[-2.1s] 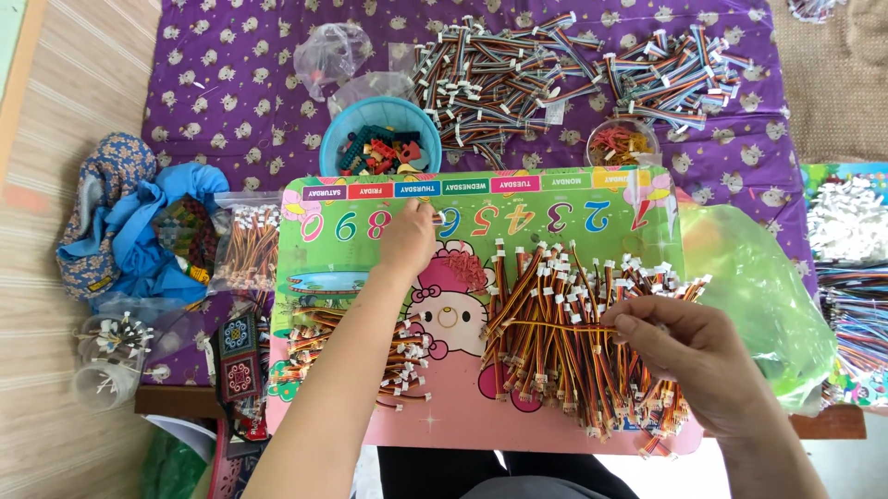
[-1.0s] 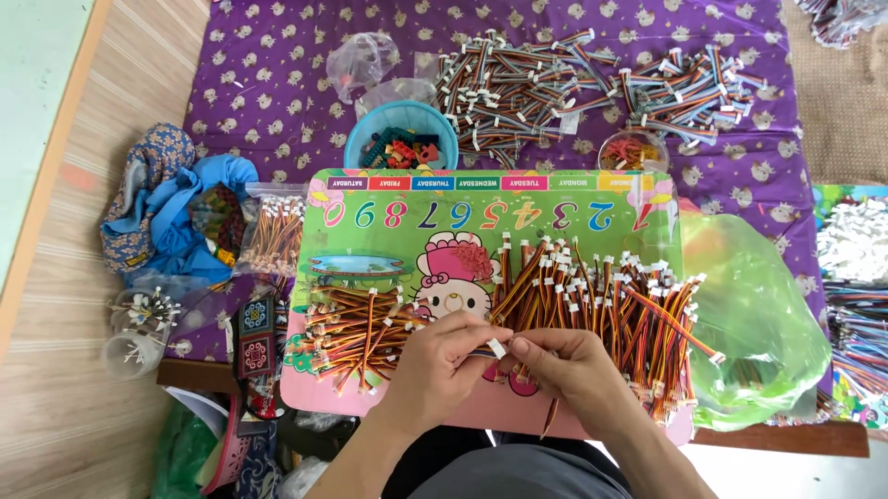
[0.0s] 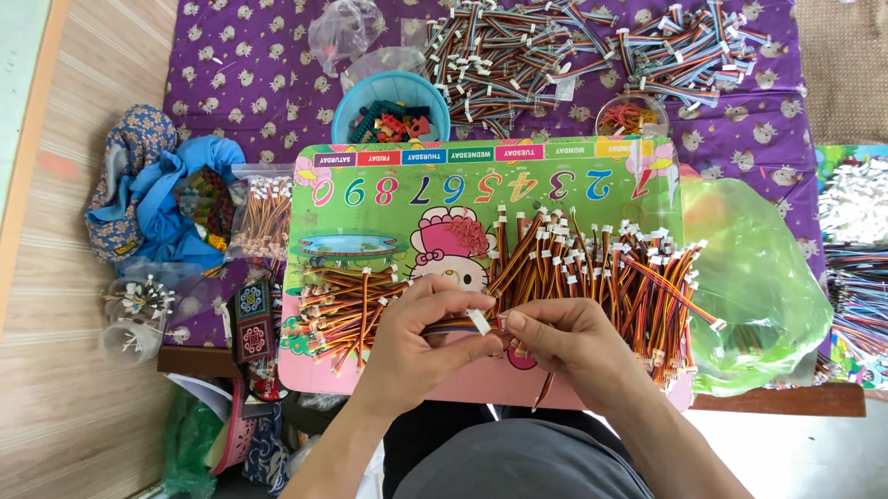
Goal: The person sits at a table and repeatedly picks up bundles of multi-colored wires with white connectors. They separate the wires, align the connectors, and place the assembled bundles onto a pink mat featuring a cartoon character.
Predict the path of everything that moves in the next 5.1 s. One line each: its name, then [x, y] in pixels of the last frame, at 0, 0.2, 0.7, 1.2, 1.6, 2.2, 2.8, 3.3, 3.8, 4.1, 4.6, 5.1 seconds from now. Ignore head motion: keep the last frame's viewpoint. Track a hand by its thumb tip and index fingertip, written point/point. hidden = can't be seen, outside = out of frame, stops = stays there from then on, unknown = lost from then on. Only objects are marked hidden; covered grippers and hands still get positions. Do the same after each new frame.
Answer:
short multicolored cable with wide white connector: [470, 322] [474, 330] [485, 339] [506, 327] [515, 312] [396, 180] [401, 167] [487, 234] [521, 308] [521, 314] [527, 325] [534, 319]
bunch of red, orange and black wires with white connectors: [548, 374] [553, 373] [556, 369] [569, 359] [616, 363] [653, 270] [684, 262] [634, 285] [595, 345] [612, 333] [605, 352] [601, 348]
left hand: [499, 347]/[494, 302] [495, 333]/[498, 315] [489, 325]/[502, 308] [512, 330]/[516, 312] [546, 339]/[534, 291] [407, 189]/[401, 179] [386, 171]/[399, 167] [495, 250]/[499, 235] [524, 313]/[539, 292] [521, 320]/[538, 302] [527, 314]/[549, 303] [536, 322]/[541, 303]
right hand: [511, 318]/[496, 334] [506, 320]/[496, 340] [508, 315]/[491, 329] [511, 314]/[500, 319] [634, 264]/[627, 289] [619, 245]/[629, 253] [660, 263]/[661, 273] [600, 279]/[589, 276] [539, 303]/[530, 302] [548, 310]/[547, 282] [545, 313]/[528, 310] [535, 317]/[525, 309]

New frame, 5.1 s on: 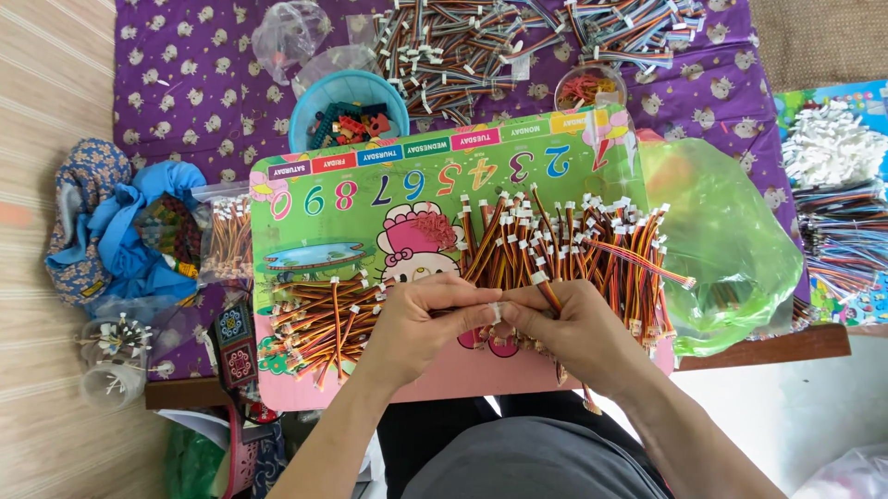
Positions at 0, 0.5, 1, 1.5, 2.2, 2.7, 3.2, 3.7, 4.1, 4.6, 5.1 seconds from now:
short multicolored cable with wide white connector: [491, 313] [424, 237] [426, 194] [427, 198] [482, 281] [440, 309] [439, 315] [471, 303] [467, 286] [464, 320] [468, 310]
bunch of red, orange and black wires with white connectors: [563, 333] [603, 271] [567, 167] [574, 144] [543, 305] [535, 323] [540, 330] [537, 337] [540, 325] [539, 323] [543, 295]
left hand: [494, 316]/[497, 295] [443, 249]/[438, 244] [428, 202]/[424, 203] [429, 208]/[420, 205] [484, 270]/[494, 258] [464, 307]/[471, 294] [482, 329]/[480, 288] [475, 308]/[477, 284] [488, 308]/[478, 258] [473, 323]/[459, 338] [481, 318]/[474, 330]
right hand: [494, 310]/[485, 303] [612, 199]/[598, 210] [531, 175]/[546, 175] [562, 136]/[559, 135] [495, 255]/[480, 261] [471, 303]/[470, 271] [480, 300]/[472, 301] [476, 303]/[465, 304] [515, 257]/[495, 272] [517, 287]/[504, 265] [506, 279]/[492, 292]

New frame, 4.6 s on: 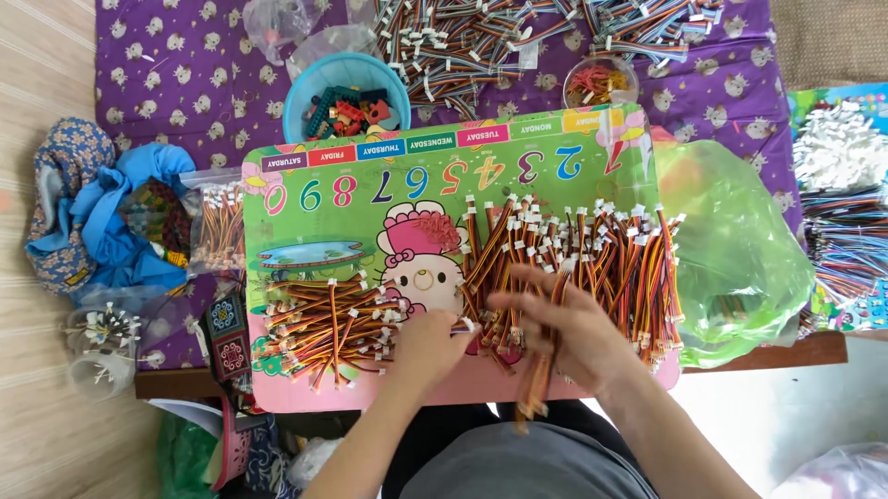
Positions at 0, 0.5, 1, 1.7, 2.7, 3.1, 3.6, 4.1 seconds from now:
short multicolored cable with wide white connector: [463, 327] [468, 317] [474, 315] [414, 219] [461, 273] [460, 293] [463, 302] [456, 311]
bunch of red, orange and black wires with white connectors: [544, 340] [549, 310] [515, 285] [604, 226] [551, 275] [555, 289] stops
left hand: [473, 331]/[458, 345] [481, 326]/[473, 338] [479, 324]/[471, 318] [409, 229]/[414, 219] [471, 281]/[486, 245] [489, 288]/[496, 272] [480, 290]/[491, 278] [486, 302]/[491, 286]
right hand: [522, 303]/[508, 276] [511, 292]/[496, 303] [493, 281]/[480, 278] [564, 231]/[582, 220] [503, 288]/[502, 283] [504, 282]/[495, 281] [507, 292]/[495, 297] [499, 299]/[490, 293]

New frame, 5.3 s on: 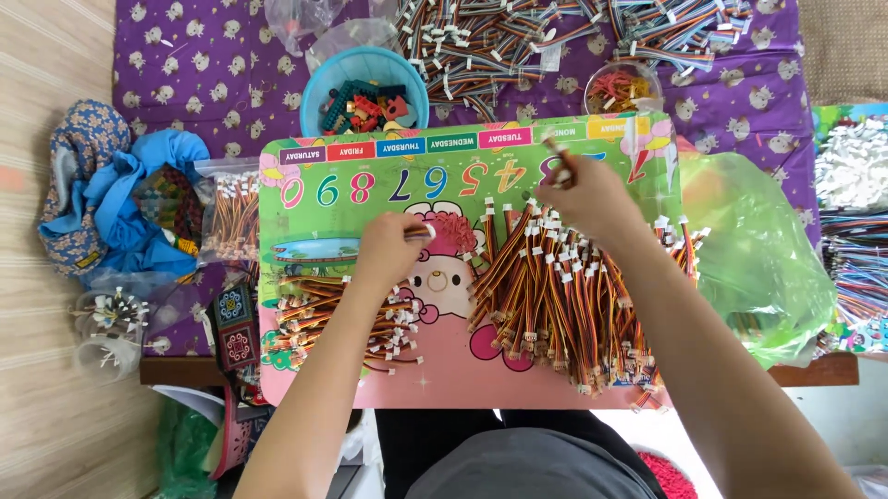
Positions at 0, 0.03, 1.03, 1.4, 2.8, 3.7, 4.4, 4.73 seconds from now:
short multicolored cable with wide white connector: [422, 231] [425, 234] [482, 261] [492, 267] [492, 300] [426, 235] [437, 237] [441, 229]
bunch of red, orange and black wires with white connectors: [566, 175] [553, 175] [533, 239] [549, 260] [549, 284] [579, 236] [665, 229] [617, 251]
left hand: [427, 243]/[427, 233] [427, 243]/[429, 233] [479, 265]/[485, 234] [492, 269]/[510, 245] [497, 306]/[499, 281] [432, 244]/[432, 236] [435, 246]/[430, 241] [454, 248]/[460, 229]
right hand: [541, 193]/[547, 194] [537, 197]/[544, 197] [492, 245]/[491, 247] [506, 249]/[503, 253] [491, 292]/[489, 290] [540, 251]/[562, 244] [619, 259]/[629, 264] [559, 260]/[567, 252]

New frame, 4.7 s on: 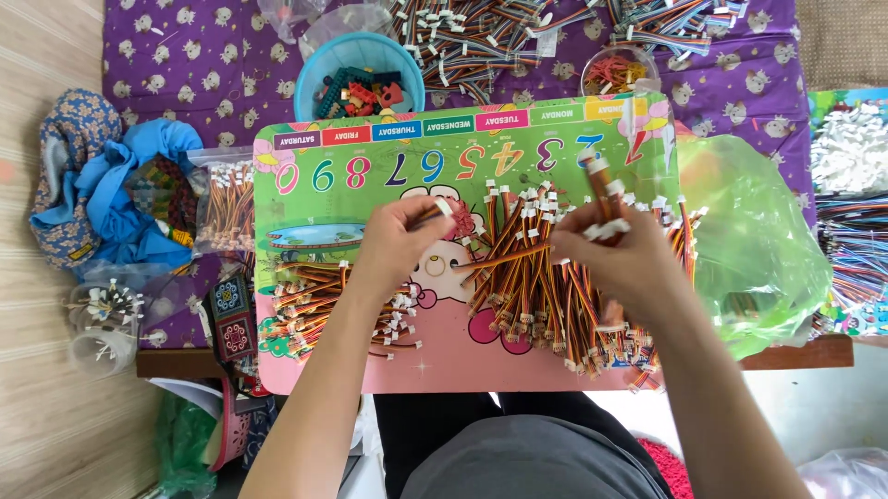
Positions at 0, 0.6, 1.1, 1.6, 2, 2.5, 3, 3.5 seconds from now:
short multicolored cable with wide white connector: [434, 211] [483, 268] [486, 276] [491, 266] [422, 203] [421, 210] [427, 210] [428, 216]
bunch of red, orange and black wires with white connectors: [610, 229] [570, 247] [571, 251] [566, 259] [600, 232] [612, 210] [573, 228] [573, 230]
left hand: [448, 230]/[453, 211] [486, 257]/[506, 242] [492, 259]/[511, 249] [493, 272]/[500, 244] [453, 218]/[449, 187] [416, 220]/[419, 213] [423, 223]/[420, 218] [448, 231]/[454, 220]
right hand: [553, 238]/[561, 231] [505, 250]/[497, 250] [507, 251]/[496, 249] [508, 261]/[495, 254] [548, 214]/[527, 221] [561, 219]/[584, 217] [559, 240]/[572, 229] [556, 243]/[570, 242]

